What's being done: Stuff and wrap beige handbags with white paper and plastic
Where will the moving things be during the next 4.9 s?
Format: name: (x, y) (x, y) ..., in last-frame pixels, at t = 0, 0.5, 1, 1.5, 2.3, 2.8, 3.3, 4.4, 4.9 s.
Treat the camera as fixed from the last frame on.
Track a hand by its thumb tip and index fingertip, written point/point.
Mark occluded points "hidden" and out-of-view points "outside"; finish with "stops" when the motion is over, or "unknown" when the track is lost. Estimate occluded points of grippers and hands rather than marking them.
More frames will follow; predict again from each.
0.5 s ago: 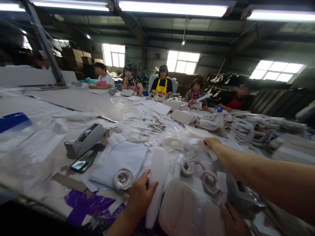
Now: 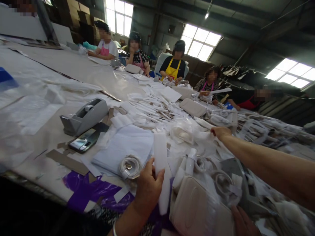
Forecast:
white foam strip: (161, 169) (165, 181) (163, 183) (163, 183) (167, 179) (177, 183) (176, 184) (175, 186) (176, 180)
beige handbag: (199, 211) (199, 211) (190, 211) (190, 214) (189, 204) (191, 202) (193, 202) (195, 218) (196, 216)
left hand: (162, 169)/(155, 158) (164, 179)/(165, 167) (163, 178)/(165, 168) (162, 178)/(164, 167) (165, 177)/(162, 162) (175, 183)/(173, 168) (173, 190)/(174, 177) (173, 193)/(181, 186) (171, 195)/(177, 193)

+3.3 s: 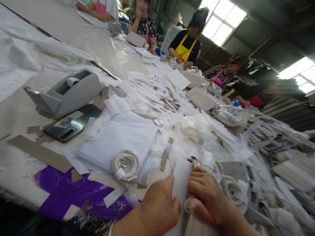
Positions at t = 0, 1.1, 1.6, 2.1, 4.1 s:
white foam strip: (180, 191) (179, 194) (181, 187) (181, 185) (180, 173)
beige handbag: (203, 223) (202, 234) (203, 233) (204, 233) (198, 232)
left hand: (176, 199)/(177, 182) (176, 203)/(186, 196) (174, 205)/(181, 202) (174, 215)/(178, 218) (173, 180)/(174, 180)
right hand: (191, 207)/(197, 202) (182, 194)/(190, 196) (183, 189)/(192, 194) (183, 186)/(192, 193) (176, 183)/(185, 190)

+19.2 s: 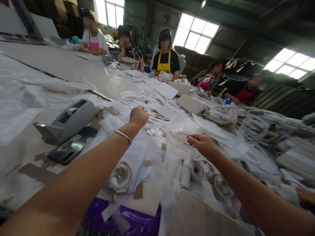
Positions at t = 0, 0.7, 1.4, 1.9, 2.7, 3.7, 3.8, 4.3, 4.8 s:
beige handbag: (204, 218) (204, 218) (194, 207) (195, 209) (200, 230) (199, 229) (199, 231) (201, 234) (199, 233)
translucent plastic wrapping strip: (158, 147) (124, 135) (124, 135) (124, 135) hidden hidden hidden hidden hidden
right hand: (187, 137)/(186, 141) (182, 150)/(181, 154) (183, 146)/(183, 160) (185, 150)/(182, 157) (185, 151)/(183, 157) (195, 206)/(191, 189) (196, 205)/(193, 190) (199, 209)/(197, 195) (199, 207)/(197, 194)

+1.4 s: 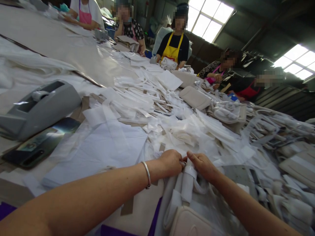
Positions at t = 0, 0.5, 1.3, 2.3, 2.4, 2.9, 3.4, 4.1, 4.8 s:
beige handbag: (194, 224) (196, 229) outside outside outside outside outside outside outside
left hand: (183, 166)/(183, 167) (175, 166)/(172, 169) (177, 185)/(173, 185) outside outside outside outside (174, 233)/outside (176, 235)/outside
right hand: (186, 151)/(184, 165) (189, 156)/(183, 162) (189, 157)/(184, 162) outside/(196, 211) outside/(198, 213) outside/(204, 220) outside/(203, 221) (188, 233)/(184, 214) outside/(185, 212)

